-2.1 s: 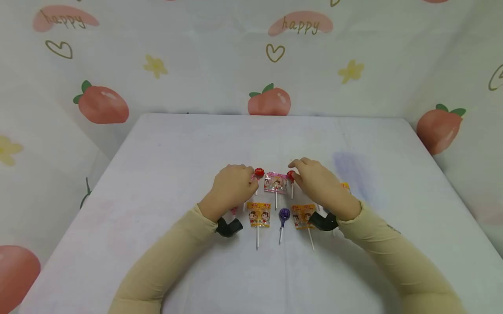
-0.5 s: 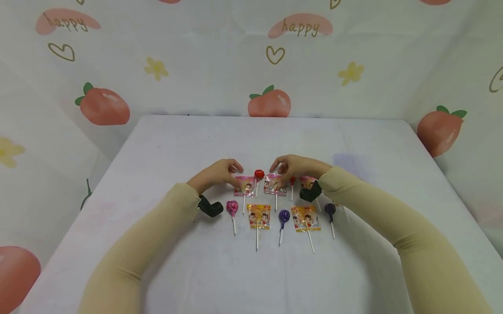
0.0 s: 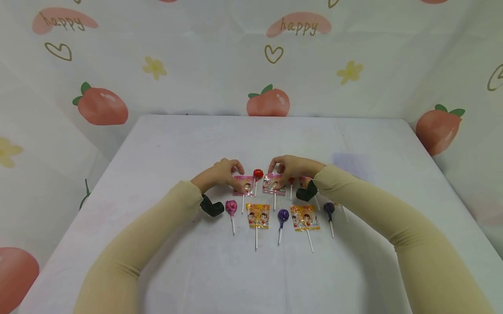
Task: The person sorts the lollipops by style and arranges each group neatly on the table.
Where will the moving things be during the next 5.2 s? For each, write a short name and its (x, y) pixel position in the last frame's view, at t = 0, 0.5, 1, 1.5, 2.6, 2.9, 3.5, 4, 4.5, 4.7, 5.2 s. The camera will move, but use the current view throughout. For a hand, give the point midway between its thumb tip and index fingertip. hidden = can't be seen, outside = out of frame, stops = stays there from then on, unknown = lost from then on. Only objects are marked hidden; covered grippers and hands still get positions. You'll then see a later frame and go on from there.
pink flat-packet lollipop: (244, 186) (244, 185) (244, 184) (244, 185) (229, 129) (232, 138) (231, 151) stops
left hand: (241, 183) (241, 183) (241, 185) (241, 186) (222, 126) (222, 134) (221, 147) (221, 149) (222, 153) stops

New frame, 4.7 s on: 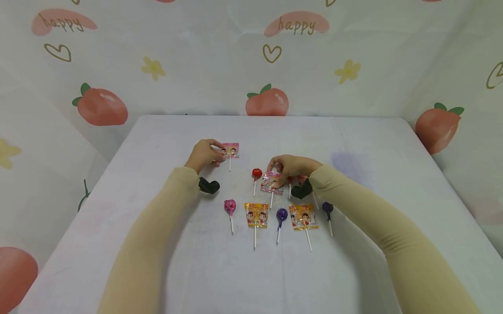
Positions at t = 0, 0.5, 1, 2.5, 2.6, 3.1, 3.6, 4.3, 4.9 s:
pink flat-packet lollipop: (272, 183) (272, 183) (272, 182) (276, 132) (272, 130) (256, 126) (253, 147) (250, 149) (249, 149)
right hand: (269, 180) (270, 180) (270, 179) (278, 128) (275, 123) (259, 120) (253, 140) (253, 143) (253, 145)

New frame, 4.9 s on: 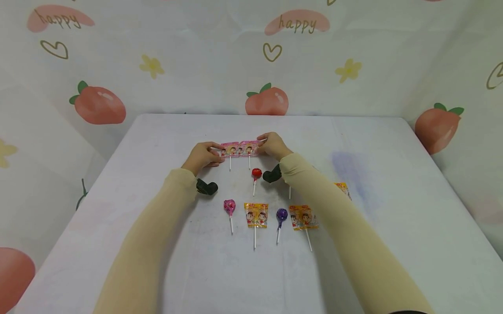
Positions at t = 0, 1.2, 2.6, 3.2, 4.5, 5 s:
narrow pink flat-packet lollipop: (305, 184) (305, 184) (305, 184) (307, 182) (314, 168) (314, 153)
right hand: (253, 145) (253, 146) (308, 172) (306, 183) (312, 166) (312, 148)

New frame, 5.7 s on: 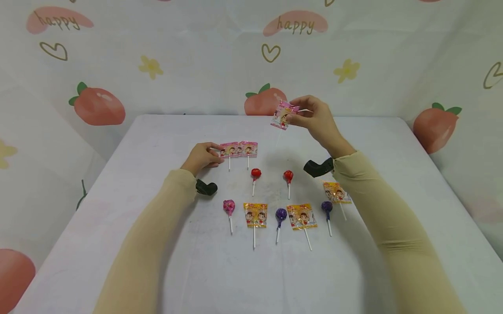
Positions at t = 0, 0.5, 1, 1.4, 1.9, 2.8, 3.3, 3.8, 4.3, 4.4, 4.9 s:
narrow pink flat-packet lollipop: (284, 115) (267, 130) (267, 148) stops
right hand: (286, 110) (268, 125) (266, 143) (266, 145) (266, 144) (266, 144) (268, 137) (300, 116) (330, 147) (334, 156) (342, 182)

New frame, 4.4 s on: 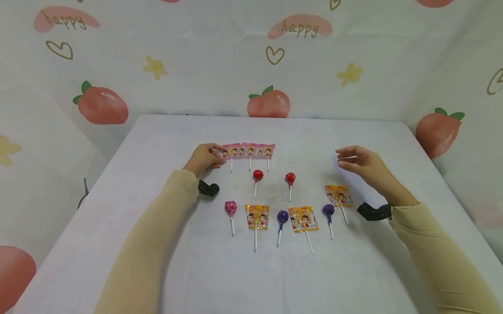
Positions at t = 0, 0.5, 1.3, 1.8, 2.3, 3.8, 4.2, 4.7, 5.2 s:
orange flat-packet lollipop: (339, 195) (339, 195) (339, 195) (343, 193) (347, 178) (301, 125) (289, 144) (285, 151) (284, 152)
right hand: (337, 158) (344, 185) (338, 196) (344, 194) (346, 174) (303, 119) (289, 137) (285, 146) (284, 147)

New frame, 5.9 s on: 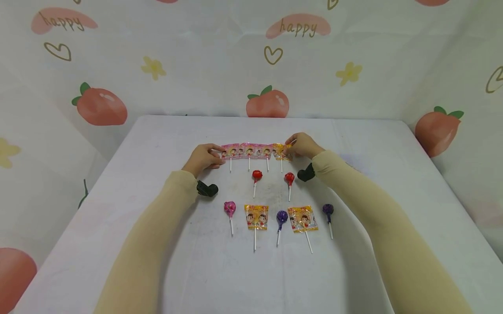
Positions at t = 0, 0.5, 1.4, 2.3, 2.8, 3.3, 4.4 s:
right hand: (284, 149) (283, 149) (301, 126) (303, 201) (301, 214) (301, 218) (300, 214)

